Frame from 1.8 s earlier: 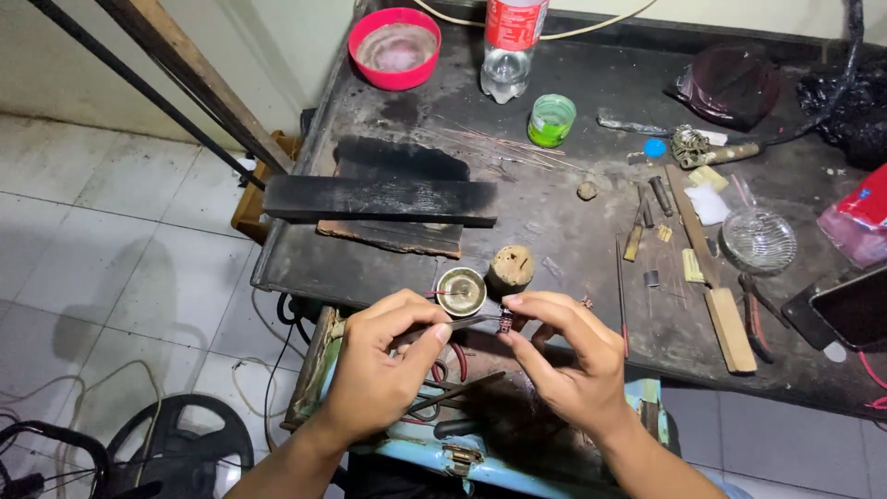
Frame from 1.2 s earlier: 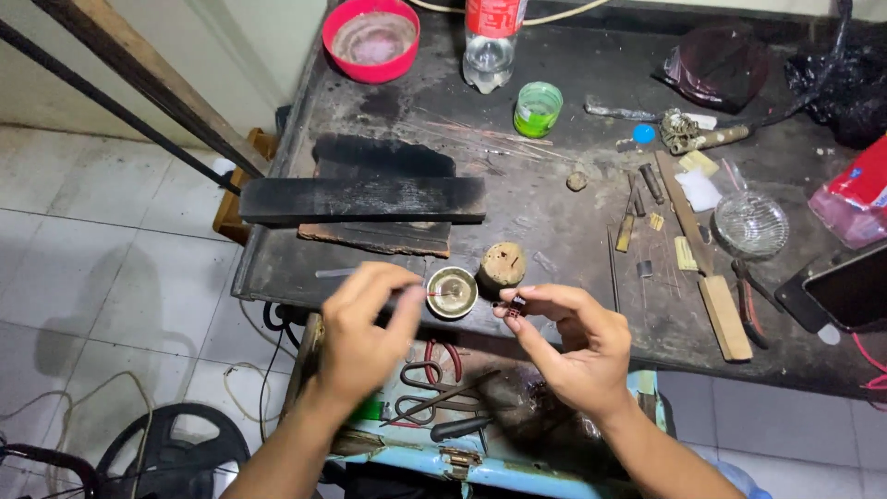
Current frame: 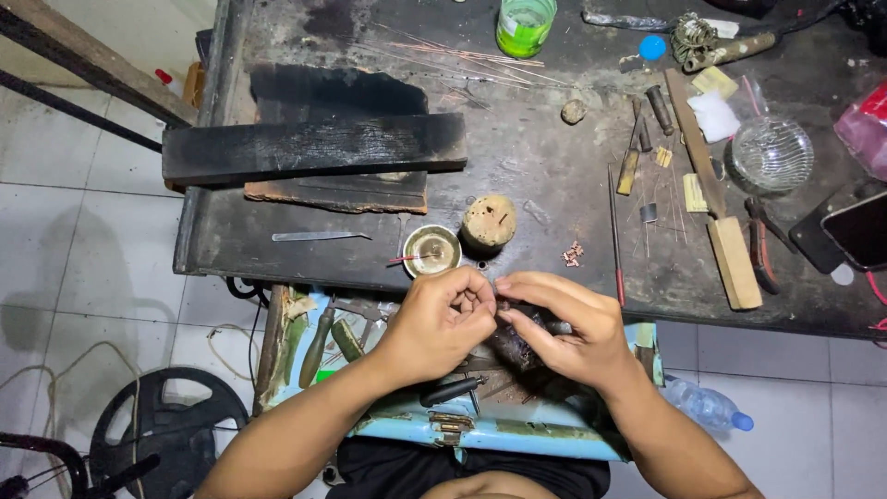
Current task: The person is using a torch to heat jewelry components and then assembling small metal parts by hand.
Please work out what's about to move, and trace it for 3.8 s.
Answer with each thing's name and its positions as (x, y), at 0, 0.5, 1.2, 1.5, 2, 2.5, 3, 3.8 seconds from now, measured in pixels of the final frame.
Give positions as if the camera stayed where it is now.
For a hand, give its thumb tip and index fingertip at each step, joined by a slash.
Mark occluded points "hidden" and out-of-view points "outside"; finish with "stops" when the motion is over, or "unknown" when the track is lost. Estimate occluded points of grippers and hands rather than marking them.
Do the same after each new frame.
beaded copper jewelry piece: (500, 301) (508, 292) (511, 292) (535, 260) (504, 284) (504, 293) (506, 289) (529, 259)
right hand: (504, 303)/(504, 293) (504, 301)/(503, 301) (509, 302)/(507, 301) (539, 262)/(533, 253) (505, 286)/(504, 276) (508, 295)/(504, 284) (508, 299)/(506, 301) (528, 273)/(525, 269)

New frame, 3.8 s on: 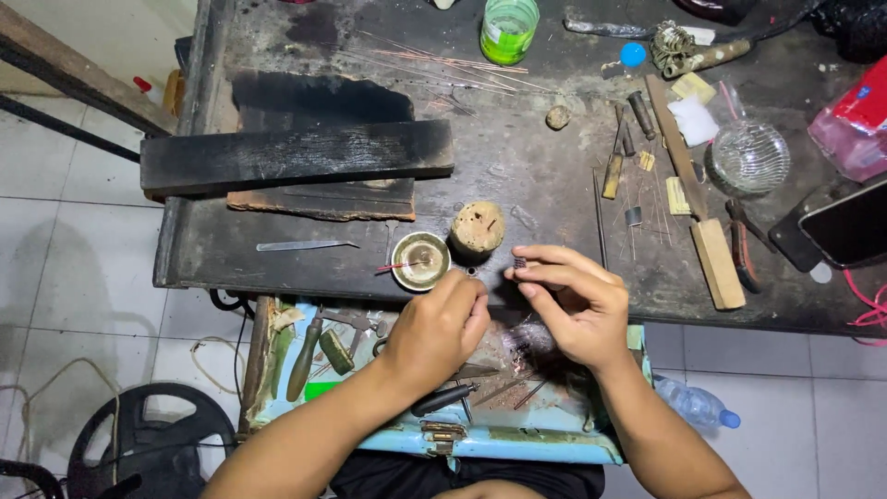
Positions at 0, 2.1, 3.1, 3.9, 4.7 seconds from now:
beaded copper jewelry piece: (520, 265) (440, 273) (537, 171) (538, 176) (495, 272)
left hand: (482, 299)/(486, 298) (501, 351)/(506, 334) (502, 324)/(498, 315) (504, 327)/(503, 316) (493, 292)/(469, 269)
right hand: (519, 278)/(516, 275) (451, 288)/(458, 285) (543, 178)/(556, 150) (542, 179)/(536, 177) (522, 276)/(521, 270)

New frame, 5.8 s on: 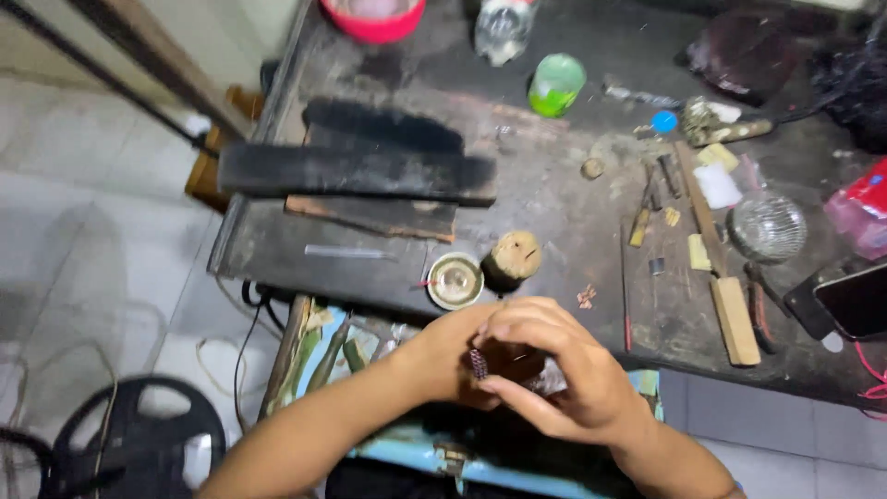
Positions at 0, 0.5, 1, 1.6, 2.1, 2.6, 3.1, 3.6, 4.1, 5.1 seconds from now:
beaded copper jewelry piece: (478, 363) (466, 379) (502, 377) (509, 377) (517, 378) (515, 382) (538, 336) (540, 327) (521, 325) (526, 311)
left hand: (520, 379)/(541, 350) (515, 337)/(535, 318) (556, 327)/(580, 310) (595, 390)/(597, 394) (547, 355)/(548, 356) (586, 413)/(585, 412) (587, 423)/(587, 421) (547, 340)/(513, 306) (521, 323)/(512, 324) (517, 322)/(481, 308)
right hand: (483, 385)/(499, 337) (476, 399)/(484, 343) (535, 365)/(573, 309) (528, 402)/(538, 359) (517, 398)/(520, 360) (522, 395)/(527, 367) (558, 349)/(544, 335) (557, 326)/(544, 321) (535, 327)/(524, 327) (544, 312)/(534, 311)

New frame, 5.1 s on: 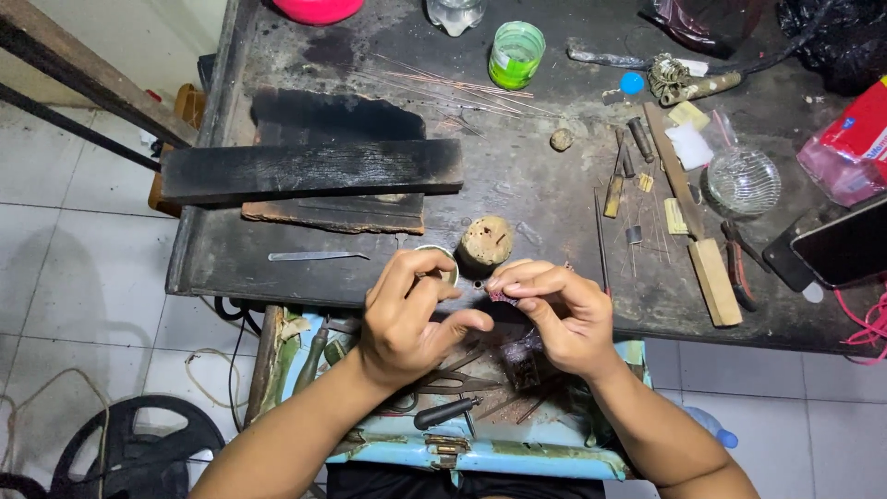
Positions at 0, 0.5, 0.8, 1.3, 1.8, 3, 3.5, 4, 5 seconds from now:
beaded copper jewelry piece: (502, 295) (502, 292) (503, 292) (494, 300) (494, 300) (474, 280) (461, 278) (450, 283) (467, 289)
left hand: (492, 310)/(454, 298) (461, 286)/(472, 281) (493, 306)/(462, 295) (480, 295)/(486, 298) (482, 303)/(491, 300) (470, 278)/(466, 268) (459, 277)/(457, 266) (455, 287)/(460, 270) (471, 289)/(475, 276)
right hand: (520, 295)/(510, 295) (519, 294)/(509, 293) (521, 294)/(510, 292) (513, 300)/(501, 301) (507, 300)/(501, 300) (575, 289)/(573, 273) (590, 280)/(586, 264) (495, 273)/(486, 266) (491, 293)/(493, 289)

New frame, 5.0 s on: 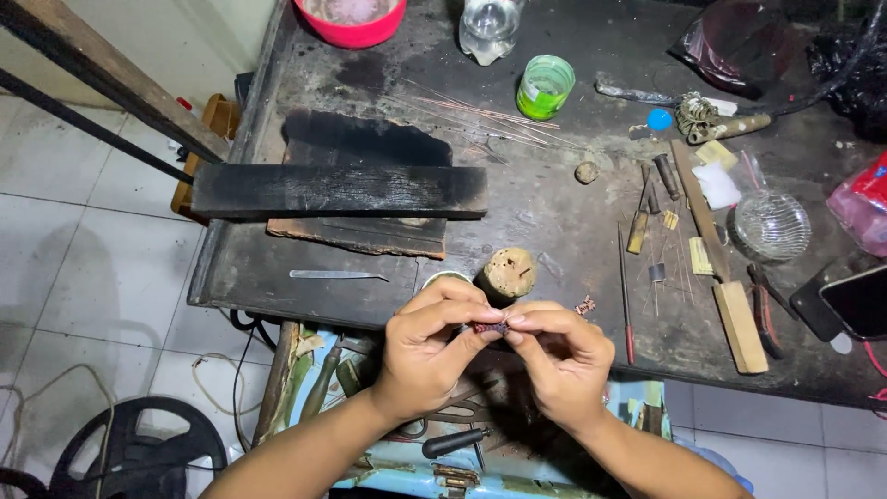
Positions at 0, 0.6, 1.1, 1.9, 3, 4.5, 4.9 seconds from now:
beaded copper jewelry piece: (488, 327) (486, 327) (483, 325) (484, 328) (509, 339) (505, 335) (489, 317)
left hand: (493, 328)/(498, 316) (491, 323)/(497, 316) (489, 320)/(496, 316) (490, 316)/(494, 320) (500, 346)/(496, 333) (493, 334)/(499, 318) (489, 331)/(490, 311)
right hand: (511, 331)/(513, 327) (506, 327)/(510, 328) (503, 327)/(507, 329) (494, 328)/(502, 328) (520, 339)/(525, 338) (512, 345)/(522, 339) (542, 295)/(542, 293)

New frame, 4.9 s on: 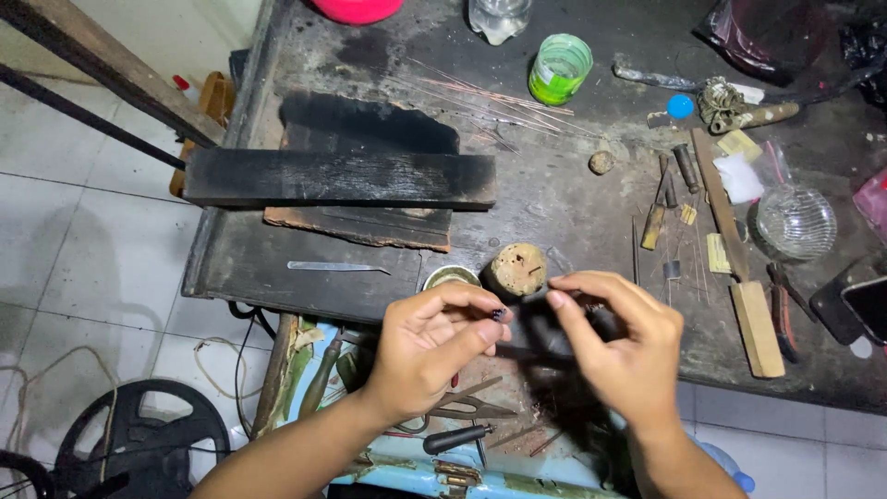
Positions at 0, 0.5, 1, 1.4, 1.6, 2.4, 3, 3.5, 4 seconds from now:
beaded copper jewelry piece: (496, 316) (494, 314) (500, 323) (512, 343) (514, 342) (523, 337) (536, 307) (547, 296) (540, 290)
flat metal file: (468, 391) (468, 391) (468, 391) (468, 391) (468, 391) (468, 391) (468, 391) (468, 391) (458, 416)
left hand: (496, 331)/(497, 309) (487, 325)/(494, 315) (491, 333)/(499, 320) (502, 344)/(506, 348) (501, 343)/(507, 351) (460, 329)/(452, 273) (395, 315)/(398, 248) (382, 416)/(414, 400) (412, 418)/(413, 416)
right hand: (553, 293)/(553, 291) (552, 304)/(549, 292) (529, 362)/(533, 295) (523, 362)/(521, 322) (523, 361)/(522, 323) (527, 350)/(535, 317) (538, 309)/(547, 302) (549, 296)/(562, 292) (541, 295)/(554, 289)

